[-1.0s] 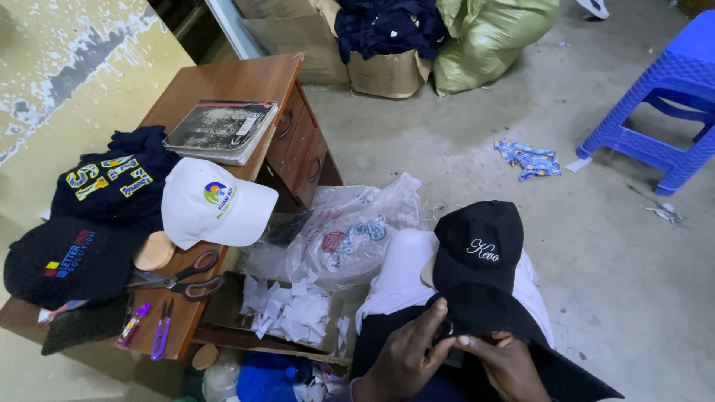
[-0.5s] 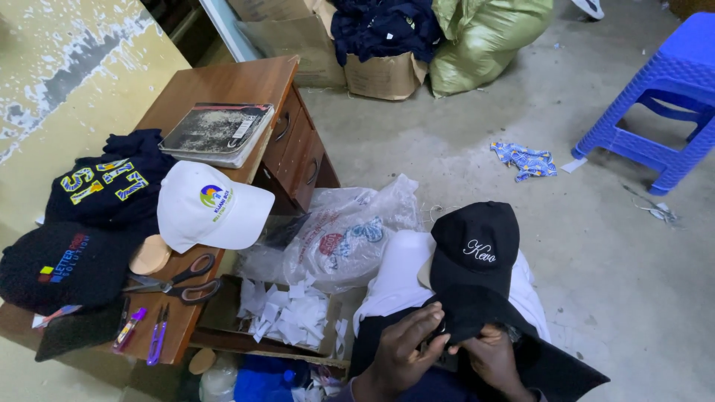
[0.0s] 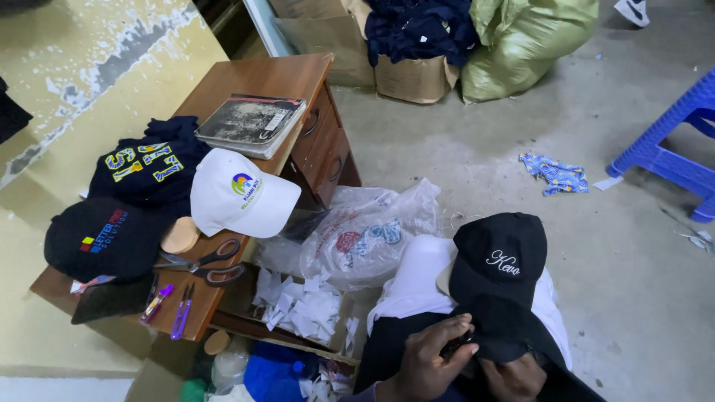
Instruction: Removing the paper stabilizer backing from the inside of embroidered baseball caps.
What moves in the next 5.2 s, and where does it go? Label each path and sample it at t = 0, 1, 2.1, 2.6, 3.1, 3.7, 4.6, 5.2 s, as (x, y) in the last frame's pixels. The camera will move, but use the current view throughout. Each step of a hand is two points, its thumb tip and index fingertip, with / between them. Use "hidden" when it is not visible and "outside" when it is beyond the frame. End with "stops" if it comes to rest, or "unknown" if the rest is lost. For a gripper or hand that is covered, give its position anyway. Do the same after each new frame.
black baseball cap with metal buckle: (508, 338) (514, 341) (514, 339) (511, 336) (515, 342) (513, 342) (496, 340) (435, 339)
left hand: (475, 343)/(466, 326) (466, 348)/(466, 328) (458, 342)/(452, 334) (465, 358)/(460, 357) (470, 355)/(469, 314) (435, 344)/(457, 319) (404, 274)/(409, 256) (377, 270)/(380, 281)
right hand: (481, 351)/(486, 345) (489, 353)/(487, 338) (482, 357)/(487, 345) (493, 354)/(494, 351) (482, 357)/(491, 346) (487, 353)/(483, 339) (488, 349)/(482, 323) (515, 313)/(502, 321)

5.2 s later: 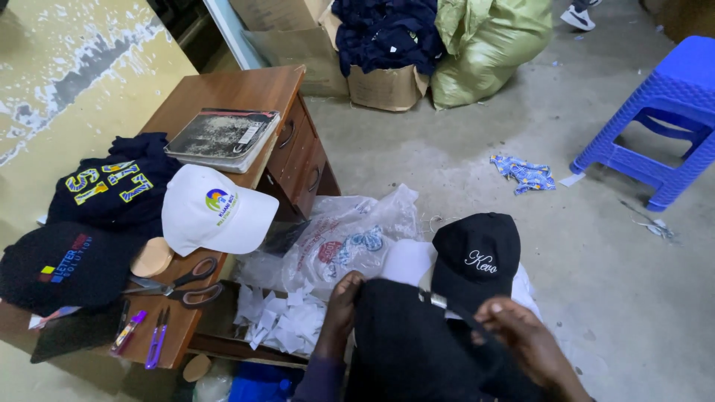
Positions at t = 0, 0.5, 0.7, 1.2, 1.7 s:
black baseball cap with metal buckle: (419, 341) (422, 343) (417, 346) (407, 364) (407, 351)
left hand: (358, 277)/(362, 287) (375, 283)/(378, 292) (383, 288)/(383, 298) (376, 379)/(367, 360) (329, 287)/(343, 315)
right hand: (493, 309)/(482, 317) (456, 388)/(439, 336) outside outside (460, 343)/(471, 337)

